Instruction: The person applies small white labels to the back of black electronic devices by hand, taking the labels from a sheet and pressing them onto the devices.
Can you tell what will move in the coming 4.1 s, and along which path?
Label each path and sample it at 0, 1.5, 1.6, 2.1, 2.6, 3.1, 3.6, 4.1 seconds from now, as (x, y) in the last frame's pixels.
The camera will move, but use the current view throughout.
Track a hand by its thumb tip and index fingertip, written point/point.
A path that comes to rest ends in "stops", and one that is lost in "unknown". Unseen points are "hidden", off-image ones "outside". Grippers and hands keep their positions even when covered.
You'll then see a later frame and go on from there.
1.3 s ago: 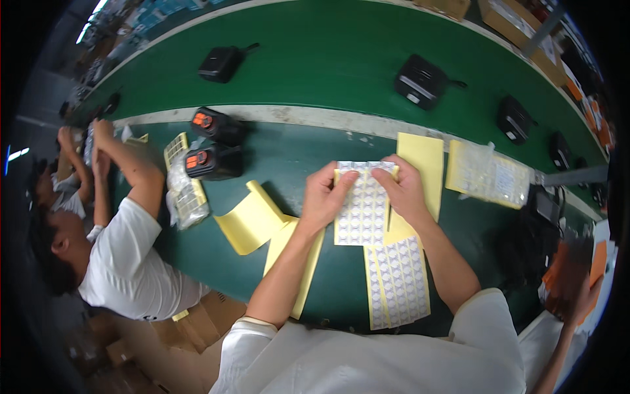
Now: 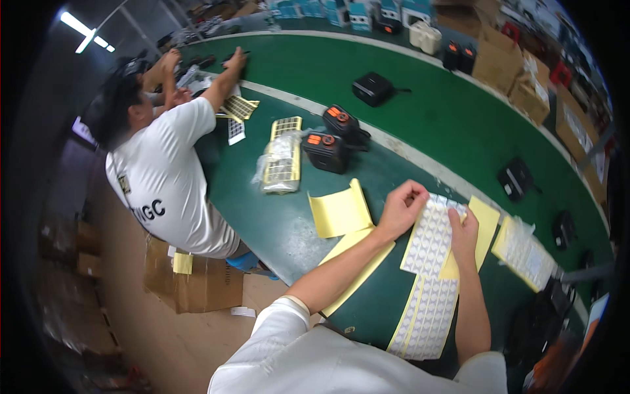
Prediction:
black electronic device with strap: (373, 89) (391, 96) (392, 96) (431, 138) (434, 172) (432, 174) (436, 171) (454, 139)
short sheet of white labels: (431, 238) (418, 246) (421, 243) (413, 249) (417, 252) (421, 250) (417, 251) (415, 254)
small white label: hidden (420, 176) (420, 177) (416, 181) (427, 181) (427, 182) (428, 182) (446, 148)
left hand: (425, 196)/(424, 195) (416, 187)/(416, 186) (418, 187)/(418, 188) (412, 186)/(414, 187) (414, 186)/(414, 188) (414, 185)/(413, 189) (417, 185)/(411, 190) (420, 188)/(421, 195)
right hand: (449, 211)/(449, 210) (390, 112)/(409, 85) (392, 111)/(409, 84) (438, 150)/(449, 132) (430, 193)/(446, 170) (429, 193)/(445, 170) (431, 194)/(449, 168) (455, 148)/(470, 127)

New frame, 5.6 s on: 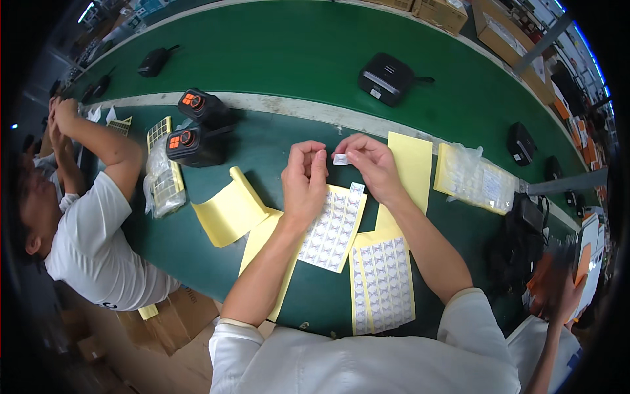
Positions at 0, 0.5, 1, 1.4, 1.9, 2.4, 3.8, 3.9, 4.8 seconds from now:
small white label: hidden (337, 157) (307, 128) (309, 128) (312, 128) (303, 125) (281, 122) (274, 126) (281, 122)
small white label: (341, 159) (347, 157) (338, 148) (334, 157) (329, 157) (324, 152) (306, 138) (299, 140) (307, 139)
left hand: (322, 151)/(322, 148) (330, 159)/(326, 156) (310, 147)/(305, 135) (324, 156)/(305, 127) (324, 160)/(309, 135) (317, 155)/(298, 132) (294, 145)/(280, 129) (287, 147)/(275, 132) (292, 144)/(281, 128)
right hand: (350, 154)/(347, 156) (355, 144)/(342, 152) (356, 142)/(336, 140) (348, 149)/(330, 151) (361, 139)/(336, 134) (357, 141)/(336, 146) (366, 150)/(360, 149) (360, 209)/(366, 191) (373, 259)/(379, 242)

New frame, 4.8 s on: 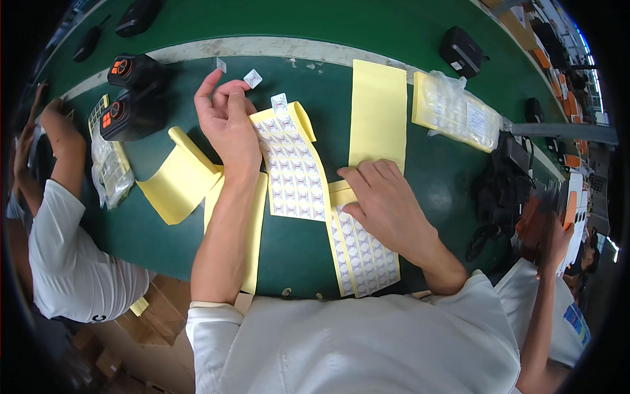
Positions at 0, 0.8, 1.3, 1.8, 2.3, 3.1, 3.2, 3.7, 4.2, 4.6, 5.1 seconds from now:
black electronic device with strap: (138, 16) (138, 16) (138, 16) (156, 8) outside (241, 46) (239, 47) (242, 47) (244, 49) (251, 42) outside
short sheet of white labels: (292, 164) (292, 165) (293, 162) (296, 163) (286, 167) (284, 158) (284, 158) (284, 157) (286, 156) (299, 151) (304, 145)
long sheet of white labels: (364, 241) (350, 215) (346, 212) stops
small white label: (220, 65) (219, 55) (211, 70) (199, 70) (187, 77) (210, 64) (208, 66) (208, 64) (210, 66) (220, 62) outside
small white label: (253, 79) (263, 85) (274, 100) (274, 102) (263, 102) (264, 99) (263, 100) (260, 100) (260, 102) (264, 100) (261, 82)
left hand: (236, 87)/(222, 72) (244, 83)/(234, 73) (247, 81)/(250, 80) (249, 84)/(249, 84) (240, 81)/(239, 82) (235, 79)/(242, 83) (235, 80)/(241, 84) (232, 81)/(241, 82) (234, 80)/(237, 86) (241, 76)/(240, 80) (250, 83)/(237, 76)
right hand: (349, 207)/(354, 187) (344, 170)/(341, 153) (275, 28)/(274, 21) (175, 24)/outside (236, 1)/outside (266, 74)/(285, 32) (265, 76)/(284, 33) (264, 78)/(285, 33) (264, 82)/(285, 34) (269, 78)/(290, 29) outside

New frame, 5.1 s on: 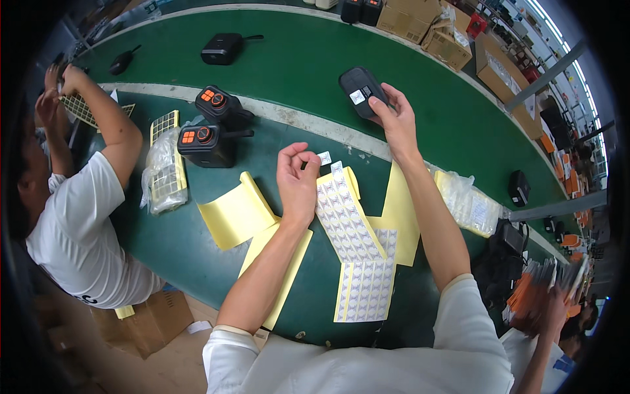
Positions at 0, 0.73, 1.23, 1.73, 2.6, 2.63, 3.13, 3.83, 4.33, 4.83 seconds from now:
black electronic device with strap: (363, 93) (368, 92) (407, 106) stops
black electronic device with strap: (222, 48) (222, 48) (222, 48) (243, 46) (363, 122) (361, 124) (342, 129) (334, 130) (329, 131) (328, 131)
short sheet of white labels: (345, 217) (354, 212) (357, 213) (359, 217) (337, 223) (338, 225) (354, 212) (352, 209) stops
small white label: (357, 97) hidden hidden hidden (421, 130) stops
left hand: (316, 156)/(305, 147) (322, 155)/(310, 144) (323, 157)/(311, 147) (329, 161)/(316, 149) (307, 155)/(291, 137) (308, 155)/(291, 137) (320, 157)/(299, 136) (315, 154)/(294, 137) stops
right hand: (371, 97)/(382, 85) (363, 106)/(381, 76) (290, 63)/(307, 34) (254, 66)/(265, 34) (350, 141)/(358, 114) (348, 144)/(358, 116) (328, 161)/(351, 120) unknown

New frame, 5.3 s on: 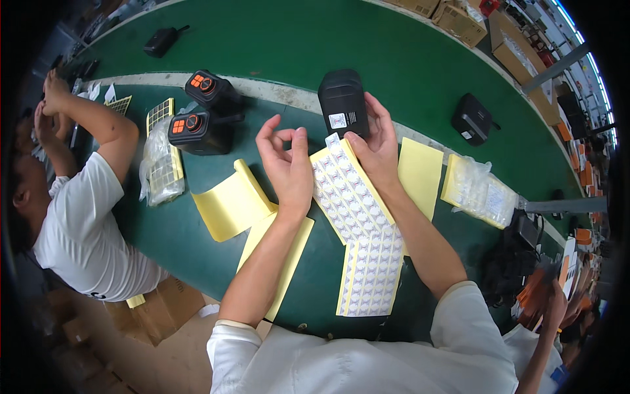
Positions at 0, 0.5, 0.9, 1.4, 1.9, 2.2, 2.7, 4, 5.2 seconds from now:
black electronic device with strap: (344, 103) (362, 64) (479, 123) stops
black electronic device with strap: (160, 41) (160, 41) (160, 41) (160, 41) (160, 41) (160, 41) (160, 41) (208, 37) (333, 114)
short sheet of white labels: (349, 193) (353, 194) (349, 193) (347, 196) (340, 200) (335, 200) (324, 196) stops
small white label: (338, 120) (353, 78) (474, 137) stops
small white label: (333, 140) (344, 139) (347, 137) (337, 143) (345, 146) (331, 141) (306, 133) hidden (325, 134)
left hand: (303, 132)/(279, 118) (305, 130)/(293, 117) (306, 133)/(294, 119) (328, 146)/(324, 141) (335, 150)/(332, 146) (330, 150)/(329, 147) (305, 141)/(305, 138) (348, 160)/(347, 154) (324, 139)/(320, 142)
right hand: (344, 134)/(368, 92) (363, 74)/(382, 46) (346, 156)/(345, 154) (343, 157)/(349, 160) (342, 159)/(348, 163) (341, 162)/(351, 167) (333, 166)/(338, 159) (208, 52)/(224, 16) (342, 138)/(357, 104)

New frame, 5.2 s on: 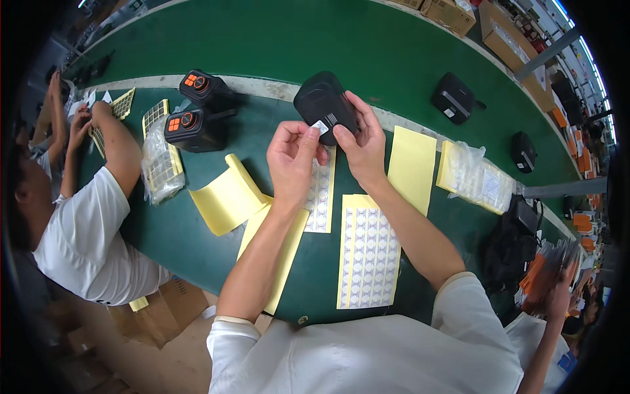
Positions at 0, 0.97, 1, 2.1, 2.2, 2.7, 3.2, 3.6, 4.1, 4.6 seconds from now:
black electronic device with strap: (326, 105) (320, 106) (320, 106) (353, 56) stops
small white label: (320, 127) (307, 129) (306, 128) (344, 71) stops
left hand: (316, 129)/(313, 132) (310, 127)/(308, 132) (310, 126)/(308, 132) (318, 134)/(322, 141) (318, 131)/(323, 137) (334, 117)/(340, 127) (451, 160)/(452, 140) (454, 161)/(454, 139) (457, 137)/(455, 136) (455, 142)/(452, 154)
right hand: (334, 127)/(348, 94) (326, 131)/(349, 92) (326, 131)/(349, 92) (391, 82)/(410, 54) (436, 113)/(451, 85) (460, 155)/(464, 140) (486, 160)/(486, 145) (485, 160)/(486, 148) (470, 154)/(466, 145) (469, 152)/(468, 145)

